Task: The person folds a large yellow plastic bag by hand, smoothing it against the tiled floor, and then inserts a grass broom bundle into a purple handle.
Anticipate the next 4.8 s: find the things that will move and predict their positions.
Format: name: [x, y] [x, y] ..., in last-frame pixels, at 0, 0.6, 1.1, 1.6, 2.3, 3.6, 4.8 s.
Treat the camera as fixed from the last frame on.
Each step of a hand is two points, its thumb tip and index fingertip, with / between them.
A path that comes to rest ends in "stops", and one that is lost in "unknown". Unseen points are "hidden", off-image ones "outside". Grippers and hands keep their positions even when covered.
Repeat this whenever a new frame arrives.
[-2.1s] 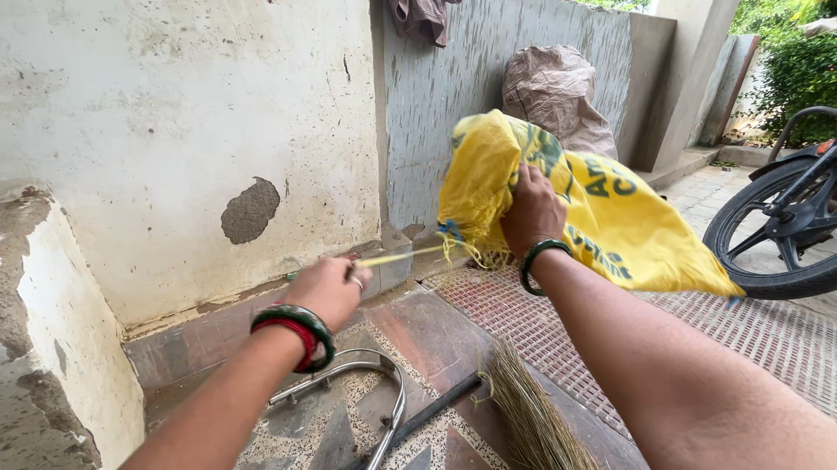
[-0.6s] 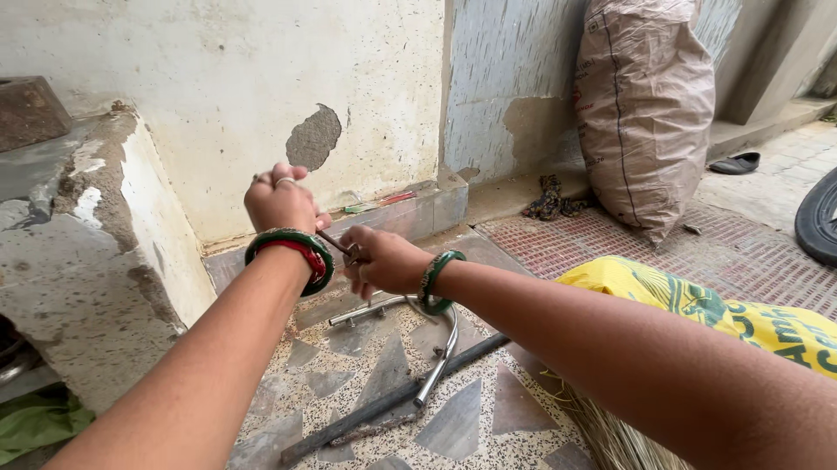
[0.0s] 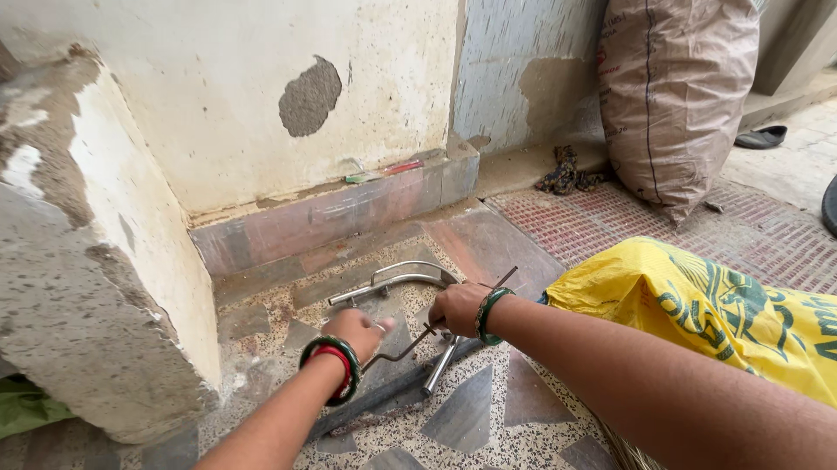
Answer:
curved chrome tube guard: [432, 277] [432, 277] [429, 287] [439, 275] [441, 262] [155, 455] [109, 373]
thin bent metal rod: [429, 330] [480, 297] [414, 328] [403, 341] [408, 341] outside outside
left hand: [394, 325]/[371, 341] [432, 385]/[420, 362] [388, 366]/[388, 350] [377, 384]/[381, 361] [404, 382]/[382, 358] outside outside
right hand: [440, 325]/[443, 330] [461, 351]/[449, 342] [440, 337]/[420, 318] [430, 341]/[421, 334] [436, 332]/[434, 328] [92, 459]/[70, 394] [56, 457]/[4, 439]

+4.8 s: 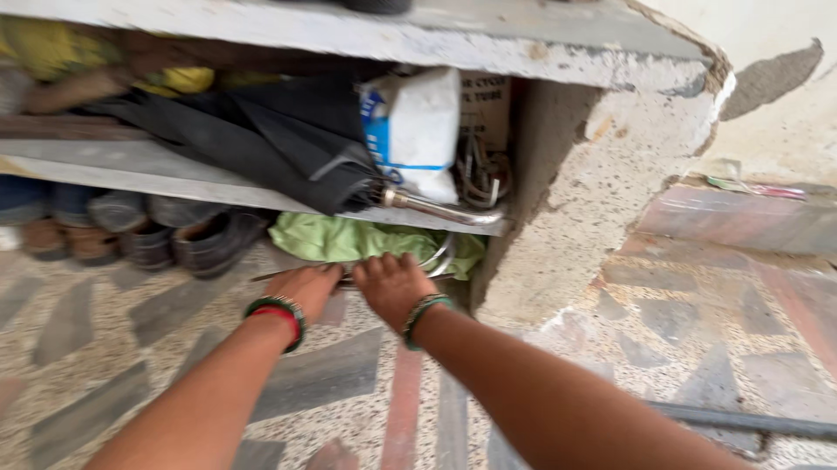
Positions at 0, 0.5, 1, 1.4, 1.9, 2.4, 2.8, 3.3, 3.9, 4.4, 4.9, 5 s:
curved chrome tube guard: [439, 258] [432, 262] [431, 257] [368, 276] [368, 280] [372, 282] [371, 288] [408, 284] stops
thin bent metal rod: [268, 275] [298, 274] [356, 270] [362, 274] [364, 276] [366, 256] [371, 272] [344, 264] hidden hidden hidden hidden
dark grey straight pipe: [745, 422] [745, 422] [745, 422] [745, 422] [745, 422] [745, 422] [745, 422] [745, 422] [745, 422] outside [801, 397] [765, 390]
left hand: [330, 282]/[333, 281] [331, 293]/[337, 283] [327, 291]/[338, 269] [321, 264]/[324, 260] [325, 282]/[340, 272] [324, 275]/[333, 264] [329, 290]/[344, 272] [462, 320]/[455, 316] [629, 412]/[625, 380] [624, 423]/[620, 403] [583, 370]/[551, 360] [554, 360]/[528, 348]
right hand: [390, 300]/[369, 269] [383, 300]/[362, 268] [386, 300]/[369, 266] [395, 299]/[386, 283] [397, 292]/[384, 279] [400, 269]/[394, 262] [409, 291]/[405, 279] [500, 317]/[490, 319] [646, 398]/[645, 399] [643, 432]/[639, 432] [615, 379]/[601, 364] [615, 380]/[601, 366]

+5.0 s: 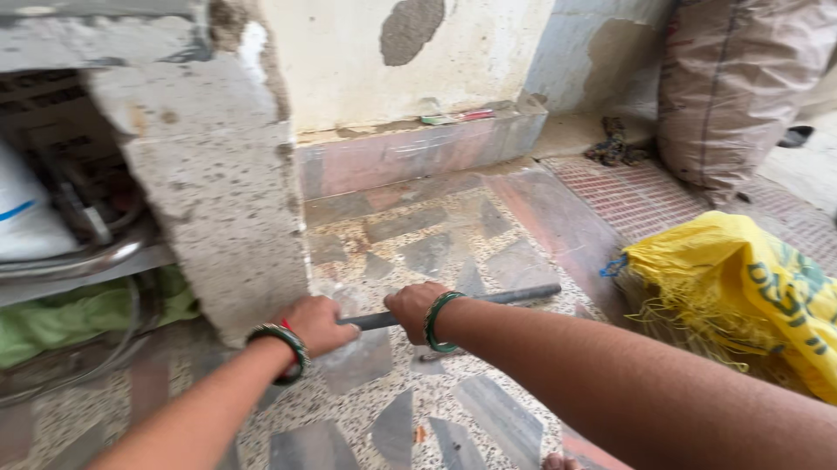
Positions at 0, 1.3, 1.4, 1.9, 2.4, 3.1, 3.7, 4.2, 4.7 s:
dark grey straight pipe: [438, 305] outside [15, 365] [66, 310] hidden hidden hidden hidden hidden
left hand: [354, 332]/[333, 331] outside outside [97, 289]/[121, 295] [87, 253]/[91, 259] [112, 265]/[119, 266] [168, 304]/[152, 271] [156, 292]/[146, 283] [149, 317]/[128, 274]
right hand: [411, 324]/[399, 316] [219, 371]/[244, 364] [231, 361]/[257, 358] [155, 312]/[183, 302] [160, 318]/[131, 295] [183, 323]/[164, 283] [185, 313]/[178, 284] [195, 322]/[195, 306] [186, 335]/[152, 294]

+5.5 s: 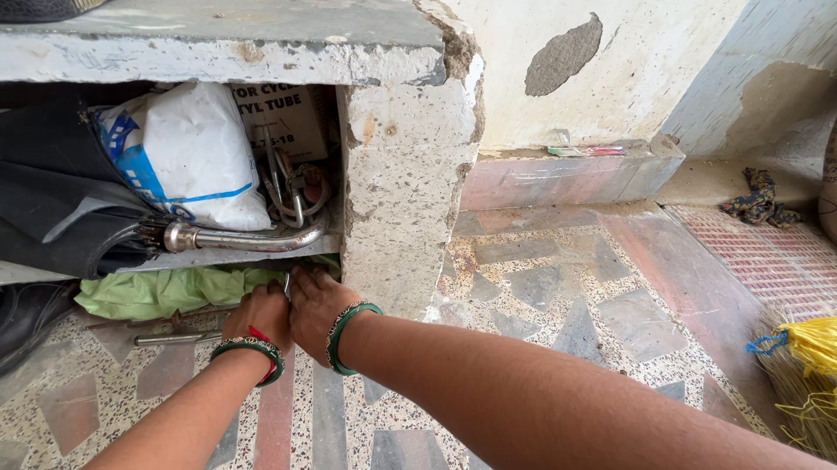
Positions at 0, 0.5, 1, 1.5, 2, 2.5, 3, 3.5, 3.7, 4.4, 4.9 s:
short rusty metal hook: [592, 372] [592, 372] [592, 372] [592, 372] [592, 372] [592, 372] [592, 372] [519, 368] [496, 366] [400, 360] [113, 352]
left hand: [283, 313]/[275, 296] [285, 285]/[284, 262] [285, 281]/[283, 271] [291, 284]/[288, 285] [285, 252]/[271, 235] [279, 288]/[276, 258] [448, 354]/[443, 341] [528, 385]/[532, 375] [514, 378]/[518, 379] [379, 357]/[371, 354] [169, 348]/[176, 347]
right hand: [320, 337]/[303, 301] [318, 323]/[310, 283] [315, 307]/[306, 268] [313, 298]/[313, 282] [304, 301]/[300, 285] [314, 329]/[282, 282] [469, 355]/[468, 355] [556, 395]/[555, 396] [558, 398]/[554, 403] [392, 370]/[387, 362] [206, 367]/[206, 361]

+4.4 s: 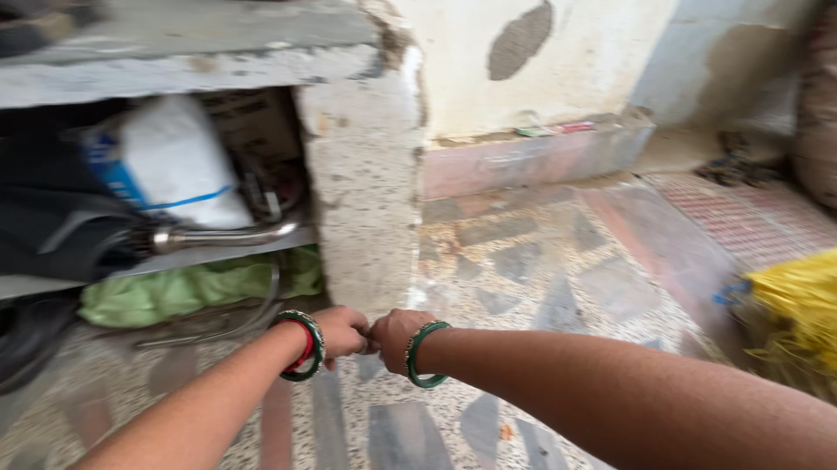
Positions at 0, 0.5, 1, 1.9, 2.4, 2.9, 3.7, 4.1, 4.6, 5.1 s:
yellow plastic cement bag: [798, 307] [798, 307] [798, 307] [798, 307] [798, 307] [798, 307] outside outside outside [747, 143]
short rusty metal hook: [370, 342] [98, 357] [117, 286] hidden hidden hidden hidden hidden hidden hidden
left hand: [371, 347]/[364, 345] [166, 356]/[173, 354] [146, 307]/[154, 302] [235, 317]/[223, 292] [328, 342]/[322, 331] [565, 285]/[560, 280] [804, 464]/[777, 371] outside outside/[774, 334] [663, 94]/[671, 87]
right hand: [383, 358]/[379, 351] [202, 370]/[202, 365] [187, 313]/[188, 310] [256, 316]/[252, 301] [338, 338]/[340, 331] [596, 302]/[591, 293] [822, 399]/[813, 367] outside outside outside/[831, 189]

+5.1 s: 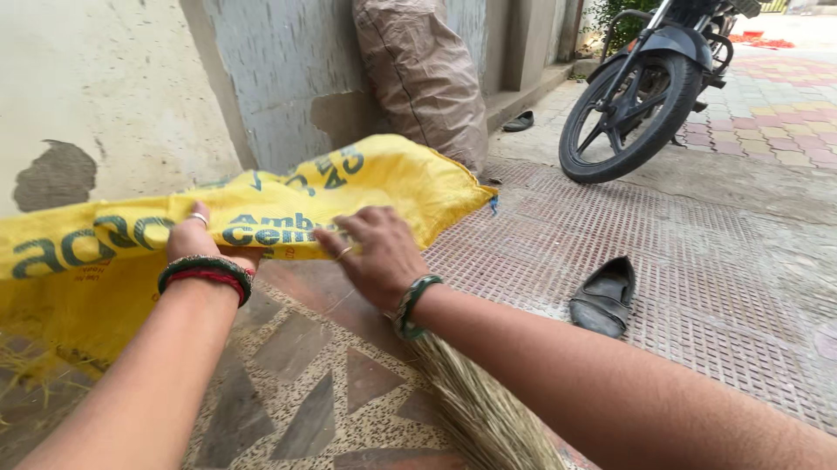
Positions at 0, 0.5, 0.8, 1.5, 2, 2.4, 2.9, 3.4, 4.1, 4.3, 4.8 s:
yellow plastic cement bag: [235, 228] [167, 268] [199, 260] [227, 254] [257, 194] [286, 203] [285, 224] [284, 279] [314, 347] [313, 351] [315, 340]
left hand: [200, 201]/[218, 189] [170, 234]/[198, 225] [312, 268]/[223, 212] [273, 240]/[132, 188] [210, 164]/[93, 148] [166, 211]/[172, 224] [160, 236]/[155, 255] [125, 244]/[70, 258] [297, 320]/[296, 315] [296, 292]/[305, 289] [196, 293]/[188, 295]
right hand: [317, 235]/[337, 223] [428, 234]/[420, 242] [367, 137]/[364, 136] [246, 70]/[248, 58] outside [368, 50]/[388, 72] [408, 211]/[401, 228] [416, 173]/[407, 188] [339, 252]/[316, 270] [338, 267]/[315, 275] [411, 247]/[409, 246]

